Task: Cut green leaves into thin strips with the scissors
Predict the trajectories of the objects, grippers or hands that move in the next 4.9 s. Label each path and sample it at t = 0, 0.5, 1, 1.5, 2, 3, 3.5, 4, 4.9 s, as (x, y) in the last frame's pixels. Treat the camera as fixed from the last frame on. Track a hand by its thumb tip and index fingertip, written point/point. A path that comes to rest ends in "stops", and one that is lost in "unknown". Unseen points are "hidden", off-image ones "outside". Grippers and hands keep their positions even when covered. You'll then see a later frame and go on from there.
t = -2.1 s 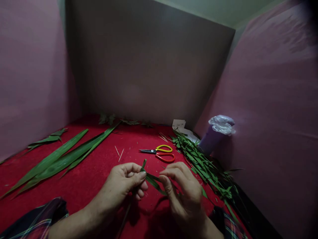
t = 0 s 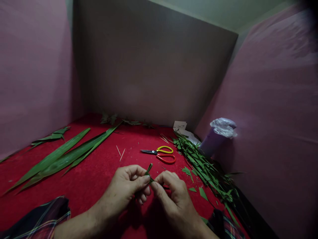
folded green leaf with thin tails: (150, 178) (143, 167) (141, 164) (138, 165) (135, 166) (135, 165) (137, 166) (137, 165) (140, 166)
left hand: (154, 176)/(148, 182) (146, 162)/(140, 168) (143, 158)/(136, 163) (137, 165)/(136, 167) (132, 160)/(133, 163) (127, 170)/(131, 174) (130, 170)/(132, 177) (132, 174)/(133, 177) (134, 167)/(138, 169)
right hand: (153, 182)/(155, 194) (155, 179)/(154, 189) (175, 184)/(170, 189) (140, 175)/(137, 171) (133, 184)/(136, 171) (135, 184)/(137, 170) (131, 184)/(133, 166) (131, 184)/(133, 167) (149, 167)/(148, 170)

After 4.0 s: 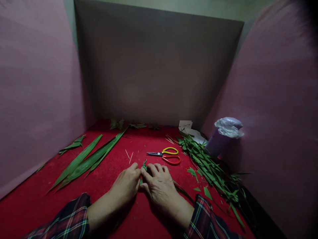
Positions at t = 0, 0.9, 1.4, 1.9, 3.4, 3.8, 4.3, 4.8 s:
left hand: (140, 175)/(141, 178) (142, 170)/(145, 171) (144, 168)/(144, 172) (144, 168)/(147, 170) (143, 168)/(147, 171) (143, 169)/(145, 173) (142, 171)/(145, 173) (139, 174)/(146, 172)
right hand: (140, 185)/(140, 170) (155, 169)/(154, 171) (154, 169)/(155, 174) (155, 169)/(155, 174) (154, 174)/(152, 176) (158, 169)/(155, 169) (154, 170)/(155, 171) (155, 170)/(155, 173)

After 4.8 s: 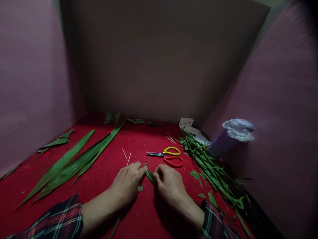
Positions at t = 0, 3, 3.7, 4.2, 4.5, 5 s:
folded green leaf with thin tails: (149, 174) (141, 188) hidden hidden hidden hidden
long broad green leaf: (61, 163) (65, 148) (144, 195) (145, 198) (146, 201) (139, 210)
left hand: (138, 177)/(145, 174) (71, 146)/(65, 148) (149, 179)/(144, 181) (147, 181)/(144, 187) (149, 183)/(143, 189) (142, 176)/(137, 184)
right hand: (157, 173)/(156, 177) (142, 192)/(137, 195) (149, 180)/(153, 189) (146, 182)/(151, 191) (146, 180)/(149, 185) (146, 183)/(146, 184)

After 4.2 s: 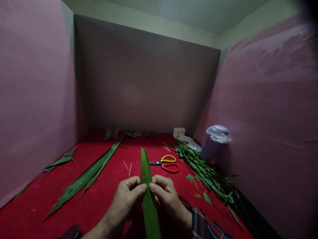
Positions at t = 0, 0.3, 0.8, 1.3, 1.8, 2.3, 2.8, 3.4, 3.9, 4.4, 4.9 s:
long broad green leaf: (149, 198) (150, 201) (145, 207) (149, 209) (145, 205) (147, 207) (147, 209) (146, 211) (145, 212) (142, 209) (148, 205)
left hand: (150, 183)/(147, 189) (151, 184)/(146, 191) (145, 178)/(142, 186) (148, 174)/(147, 180) (150, 165)/(146, 171) (149, 170)/(148, 174) (148, 171)/(148, 174) (149, 174)/(149, 177) (150, 174)/(150, 178) (146, 169)/(146, 173) (148, 172)/(147, 178)
right hand: (149, 184)/(153, 193) (149, 182)/(151, 187) (149, 183)/(149, 186) (150, 165)/(153, 173) (149, 165)/(151, 172) (149, 167)/(152, 174) (149, 171)/(152, 179) (150, 172)/(152, 181) (149, 173)/(152, 181) (146, 172)/(148, 181) (149, 171)/(153, 179)

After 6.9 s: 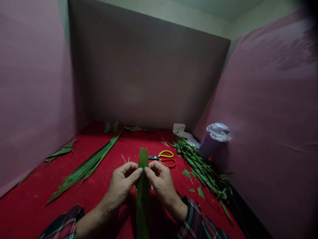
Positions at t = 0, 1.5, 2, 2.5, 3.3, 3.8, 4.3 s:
long broad green leaf: (143, 195) (145, 194) (79, 141) (129, 172) (145, 185) (148, 199) (149, 204)
narrow green leaf strip: hidden (151, 166) (164, 163) (197, 144) (190, 156) stops
left hand: (145, 169)/(143, 174) (148, 174)/(144, 181) (82, 139)/(75, 145) (128, 154)/(125, 161) (143, 152)/(140, 160) (154, 175)/(148, 182) (150, 169)/(147, 172)
right hand: (144, 167)/(147, 174) (150, 161)/(151, 168) (168, 152)/(168, 160) (192, 137)/(193, 136) (145, 174)/(151, 180) (152, 162)/(154, 169) (147, 169)/(151, 177)

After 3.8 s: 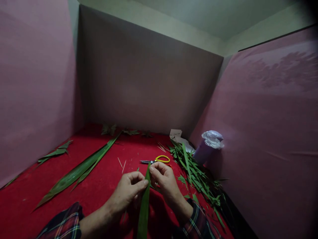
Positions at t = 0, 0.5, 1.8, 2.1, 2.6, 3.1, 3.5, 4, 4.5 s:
long broad green leaf: (145, 204) (145, 209) (144, 212) (143, 213) (144, 211) (146, 210) (142, 209) stops
left hand: (151, 179)/(145, 186) (147, 172)/(145, 176) (151, 179)/(147, 185) (150, 180)/(147, 186) (151, 181)/(150, 181) (151, 184)/(151, 188) (153, 186)/(147, 191) (153, 184)/(150, 186) (155, 188)/(149, 195)
right hand: (150, 166)/(152, 173) (145, 173)/(148, 181) (150, 171)/(152, 179) (149, 173)/(151, 181) (151, 171)/(152, 177) (153, 168)/(155, 176) (157, 165)/(158, 174) (158, 164)/(160, 172) (161, 163)/(161, 172)

